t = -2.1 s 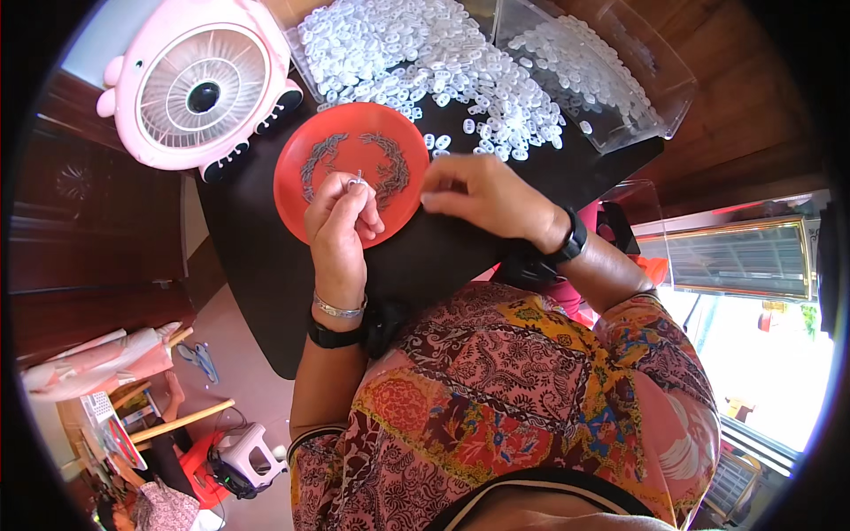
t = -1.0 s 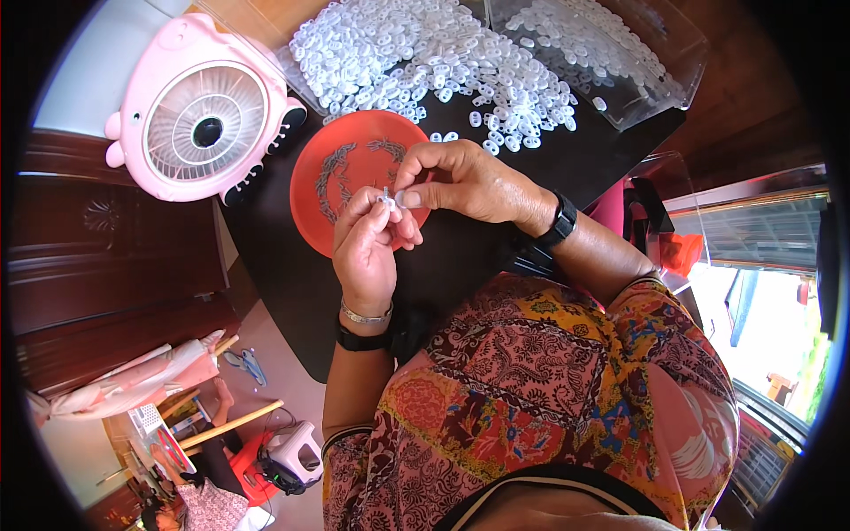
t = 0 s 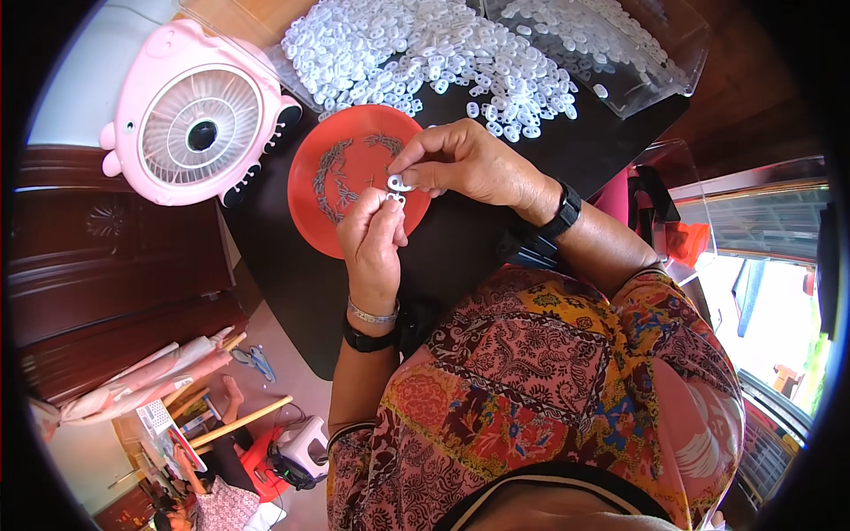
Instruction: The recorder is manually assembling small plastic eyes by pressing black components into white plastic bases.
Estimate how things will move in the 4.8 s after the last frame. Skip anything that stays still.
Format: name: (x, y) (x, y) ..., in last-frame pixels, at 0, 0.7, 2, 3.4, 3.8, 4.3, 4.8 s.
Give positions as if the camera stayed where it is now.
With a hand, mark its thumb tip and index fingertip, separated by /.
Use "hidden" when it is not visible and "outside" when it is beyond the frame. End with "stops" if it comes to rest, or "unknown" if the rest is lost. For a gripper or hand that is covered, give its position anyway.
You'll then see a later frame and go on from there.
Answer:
small white plastic base: hidden hidden hidden hidden hidden (370, 188) (330, 195)
left hand: (388, 198)/(397, 221) (380, 197)/(396, 208) (370, 199)/(397, 200) (362, 197)/(384, 198) (360, 195)/(382, 197) (355, 189)/(374, 191) (334, 199)/(347, 199)
right hand: (405, 178)/(393, 174) (401, 214)/(389, 188) (407, 196)/(399, 183) (423, 102)/(421, 94) (423, 101)/(427, 95) (352, 187)/(361, 183) (335, 189)/(345, 185)

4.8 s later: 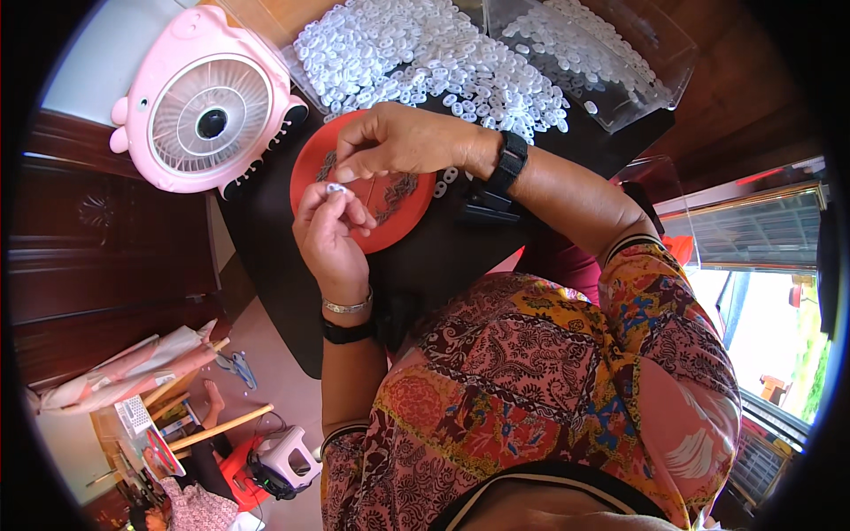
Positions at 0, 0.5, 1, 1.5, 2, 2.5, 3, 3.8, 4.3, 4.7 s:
small white plastic base: (336, 189) (332, 188) (351, 186) (355, 186) (359, 188) (354, 185) (357, 187) (352, 190) stops
white oval two-hole plastic cover: hidden hidden hidden hidden hidden hidden (459, 147) (362, 170) (365, 172) (363, 186)
left hand: (340, 193)/(351, 194) (331, 191)/(341, 194) (345, 188)/(361, 188) (349, 190)/(364, 194) (358, 190)/(369, 197) (350, 188)/(363, 193) (352, 191)/(366, 195) (349, 191)/(363, 196) (346, 193)/(362, 197) (340, 192)/(360, 197)
right hand: (342, 183)/(350, 181) (382, 178)/(383, 168) (353, 169)/(351, 176) (359, 174)/(360, 175) (364, 182)/(371, 176) (385, 126)/(393, 121) (464, 153)/(462, 144) (368, 170)/(351, 167) (369, 170)/(352, 167) (369, 187)/(359, 186)

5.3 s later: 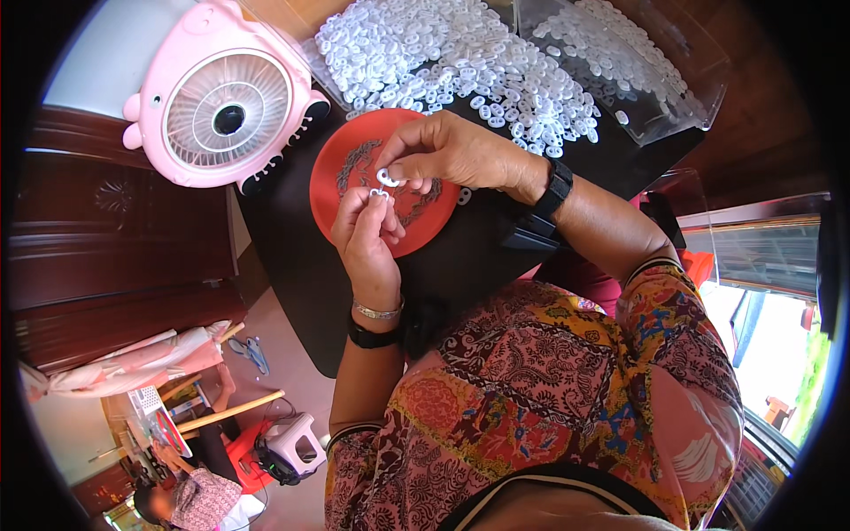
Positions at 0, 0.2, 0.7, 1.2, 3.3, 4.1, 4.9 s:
right hand: (390, 174)/(383, 176) (390, 176)/(383, 177) (394, 176)/(386, 177) (394, 176)/(387, 178) (394, 220)/(382, 203) (537, 110)/(528, 101) (503, 107)/(512, 101)

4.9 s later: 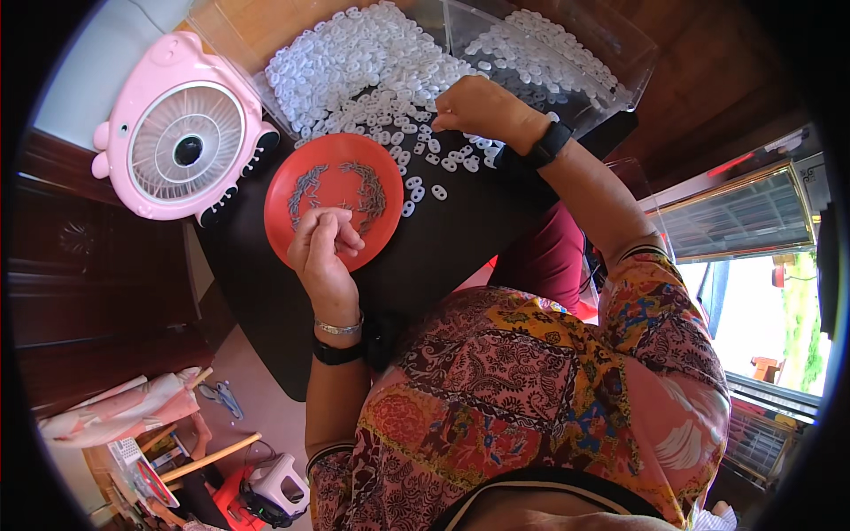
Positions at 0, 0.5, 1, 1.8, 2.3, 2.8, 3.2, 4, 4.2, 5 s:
small white plastic base: hidden hidden (338, 213) (303, 214) (295, 216) (295, 217) (301, 212) (315, 211) stops
tiny dark metal pin: hidden hidden hidden hidden hidden hidden (325, 176) (315, 201) stops
left hand: (325, 215)/(346, 216) (324, 215)/(345, 216) (324, 211)/(342, 216) (299, 219)/(316, 222) (290, 221)/(307, 223) (291, 221)/(309, 224) (296, 217)/(313, 219) unknown
right hand: (439, 123)/(448, 117) (410, 131)/(410, 123) (337, 206)/(330, 205) (348, 201)/(344, 195) (356, 194)/(352, 186) (349, 181)/(351, 174) (336, 178)/(331, 173) (322, 193)/(317, 192) stops

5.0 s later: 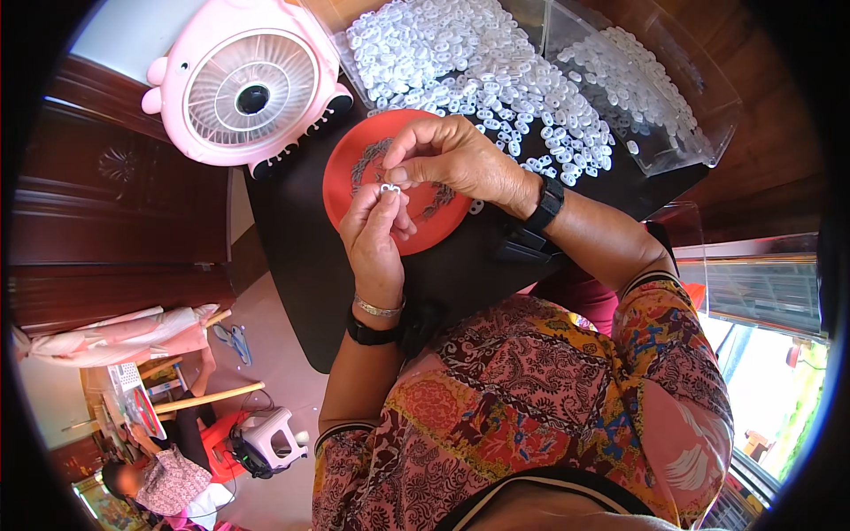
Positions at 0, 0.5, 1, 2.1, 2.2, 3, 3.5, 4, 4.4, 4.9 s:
tiny dark metal pin: (386, 181) (386, 186) (384, 178) hidden hidden (387, 181) (394, 181) (400, 181) stops
right hand: (396, 174)/(389, 170) (395, 184)/(389, 180) (393, 179)/(391, 178) (509, 492)/(511, 487) (537, 490)/(536, 489) (552, 147)/(546, 137) (519, 164)/(517, 154) (525, 161)/(523, 150) (524, 167)/(527, 158) (514, 169)/(515, 161)

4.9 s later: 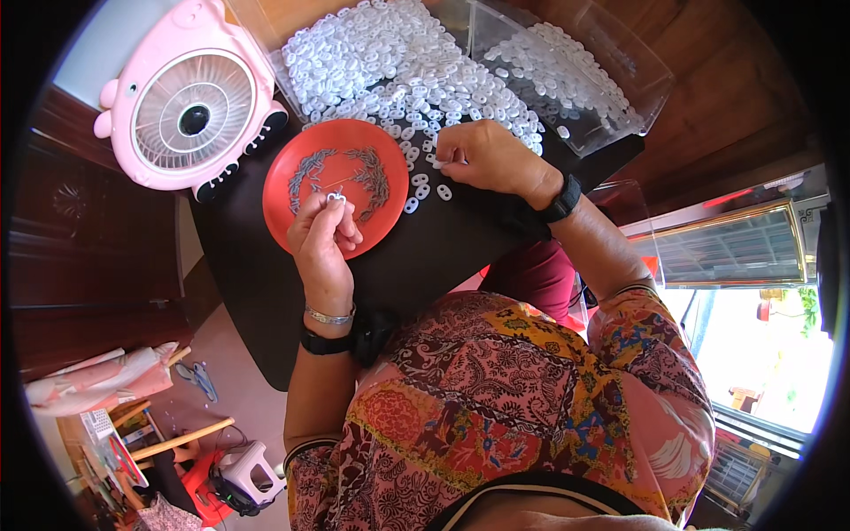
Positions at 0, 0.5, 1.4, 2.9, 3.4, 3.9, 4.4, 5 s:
white oval two-hole plastic cover: (440, 163) (359, 174) (347, 179) (332, 191) (334, 196) (339, 201) hidden hidden
right hand: (447, 167)/(448, 159) (369, 176)/(356, 168) (348, 176)/(341, 174) (349, 208)/(332, 190) (348, 213)/(330, 191) (348, 218)/(332, 194) (347, 221)/(339, 207) (540, 2)/outside

